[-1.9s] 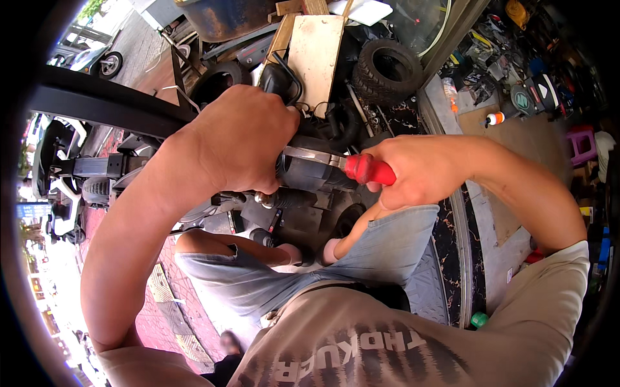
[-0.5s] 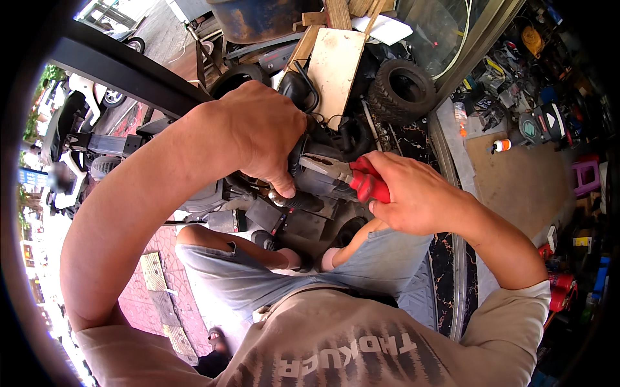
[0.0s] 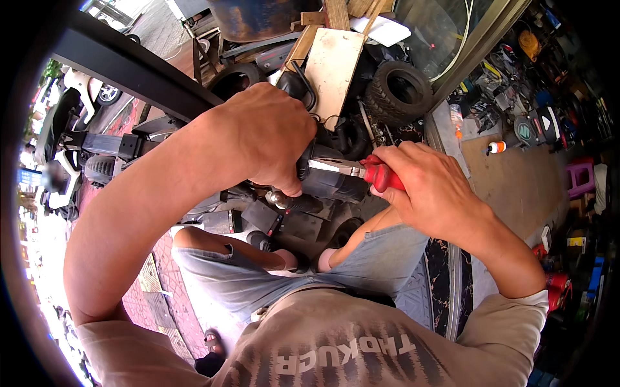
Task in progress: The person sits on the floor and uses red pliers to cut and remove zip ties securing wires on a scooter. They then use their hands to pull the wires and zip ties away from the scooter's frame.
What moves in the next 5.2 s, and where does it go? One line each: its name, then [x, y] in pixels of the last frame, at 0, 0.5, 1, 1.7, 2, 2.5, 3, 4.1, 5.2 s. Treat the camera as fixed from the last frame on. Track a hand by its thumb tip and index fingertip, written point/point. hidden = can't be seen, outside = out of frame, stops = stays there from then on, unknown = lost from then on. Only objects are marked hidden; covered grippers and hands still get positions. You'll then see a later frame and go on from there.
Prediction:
red-handled pliers: [371, 172] [372, 172] [370, 173] [363, 174] [364, 173] [365, 174] [366, 173] [357, 180] [366, 180]
left hand: [289, 190]/[280, 141] [329, 184]/[277, 146] [328, 184]/[271, 148] [313, 187]/[283, 135] [277, 178]/[304, 137] [280, 176]/[309, 143] [280, 174]/[306, 142] [278, 177]/[303, 146] [309, 184]/[290, 123]
right hand: [382, 190]/[385, 161] [373, 184]/[398, 171] [369, 188]/[396, 178] [366, 199]/[371, 169] [364, 207]/[374, 182] [364, 209]/[381, 193] [361, 208]/[382, 198] [383, 212]/[378, 191] [389, 198]/[382, 156]

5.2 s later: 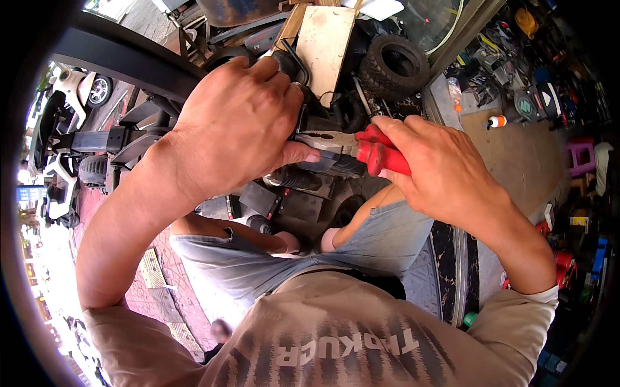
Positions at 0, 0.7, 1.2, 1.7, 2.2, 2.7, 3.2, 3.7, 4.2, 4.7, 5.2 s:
left hand: [304, 157]/[281, 94] [317, 160]/[291, 97] [289, 155]/[286, 92] [293, 152]/[278, 99] [290, 162]/[281, 104] [288, 154]/[281, 106] [288, 156]/[283, 110] [287, 159]/[279, 112] [294, 154]/[281, 108] [289, 157]/[279, 110] [289, 161]/[287, 115]
right hand: [392, 169]/[382, 124] [385, 174]/[381, 145] [381, 180]/[377, 135] [390, 178]/[384, 144] [381, 178]/[372, 141] [376, 178]/[374, 140] [373, 156]/[359, 127] [374, 179]/[360, 139] [382, 182]/[366, 133] [385, 178]/[386, 152] [379, 186]/[379, 161]

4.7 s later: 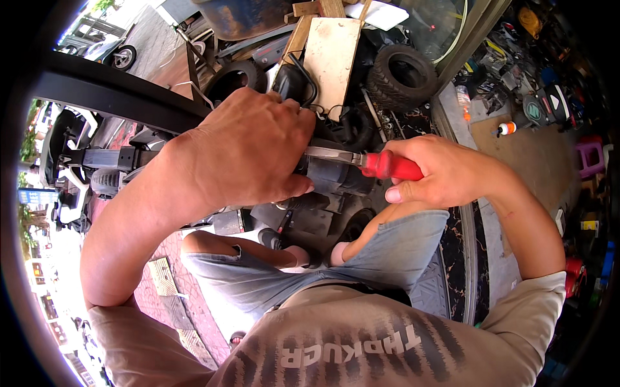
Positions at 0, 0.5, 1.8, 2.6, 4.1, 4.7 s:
red-handled pliers: [372, 164] [367, 174] [352, 172] hidden [361, 173] [358, 167]
left hand: [294, 182]/[283, 135] [294, 186]/[291, 140] [289, 187]/[281, 140] [306, 168]/[306, 128] [295, 170]/[282, 132] [304, 173]/[290, 131]
right hand: [389, 201]/[391, 173] [383, 208]/[384, 182] [373, 205]/[367, 183] [336, 176]/[326, 154] [372, 208]/[363, 175] [387, 180]/[373, 131]

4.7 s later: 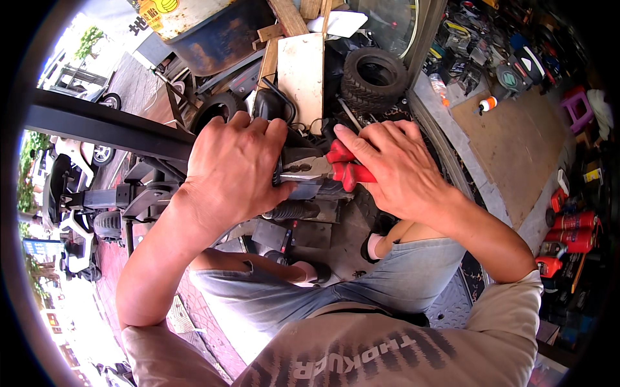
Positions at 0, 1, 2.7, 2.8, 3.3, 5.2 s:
red-handled pliers: [336, 166] [333, 160] [343, 166] [344, 167] [343, 178] [491, 116]
left hand: [285, 182]/[264, 144] [273, 182]/[266, 145] [270, 188]/[278, 136] [270, 186]/[280, 137] [269, 184]/[274, 127] [284, 189]/[285, 152]
right hand: [369, 175]/[342, 129] [358, 159]/[348, 135] [366, 163]/[352, 134] [367, 163]/[351, 132] [357, 204]/[353, 183] [499, 144]/[484, 136]

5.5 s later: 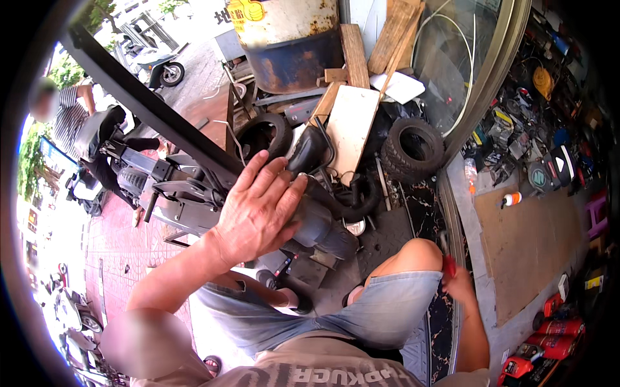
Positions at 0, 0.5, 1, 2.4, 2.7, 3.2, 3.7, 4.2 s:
red-handled pliers: [449, 262] [430, 273] [435, 261] hidden hidden hidden hidden hidden
left hand: [292, 228]/[305, 179] [301, 283]/[295, 274] [311, 303]/[308, 299] [271, 248]/[265, 229] [299, 274]/[304, 283] [251, 240]/[244, 222] [259, 220]/[250, 211] [258, 221]/[255, 219]
right hand: [439, 275]/[440, 268] [422, 283]/[431, 283] [429, 270]/[434, 270] [322, 219]/[324, 184] [347, 224]/[349, 203] [288, 254]/[292, 223] [289, 255]/[287, 234] [282, 224]/[290, 219]

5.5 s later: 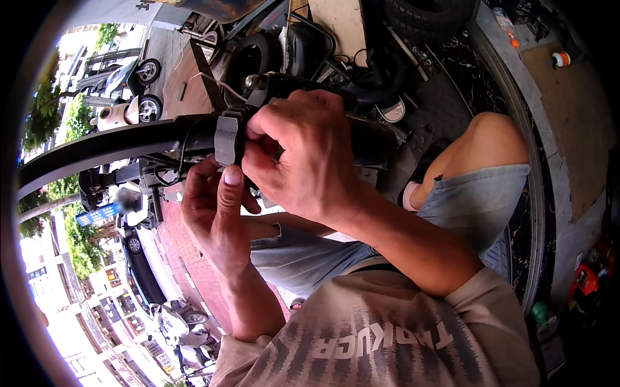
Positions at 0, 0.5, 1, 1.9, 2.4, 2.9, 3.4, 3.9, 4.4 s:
left hand: [233, 168]/[229, 156] [235, 168]/[230, 157] [236, 169]/[234, 157] [303, 198]/[259, 149] [287, 181]/[285, 137] [286, 187]/[279, 138] [296, 184]/[281, 134] [305, 192]/[286, 131] [309, 202]/[284, 130]
right hand: [254, 146]/[259, 141] [261, 149]/[263, 143] [252, 149]/[261, 147] [304, 132]/[300, 123] [300, 78]/[301, 67] [255, 107]/[253, 97] [257, 98]/[258, 88] [246, 123]/[239, 119] [268, 122]/[253, 122]

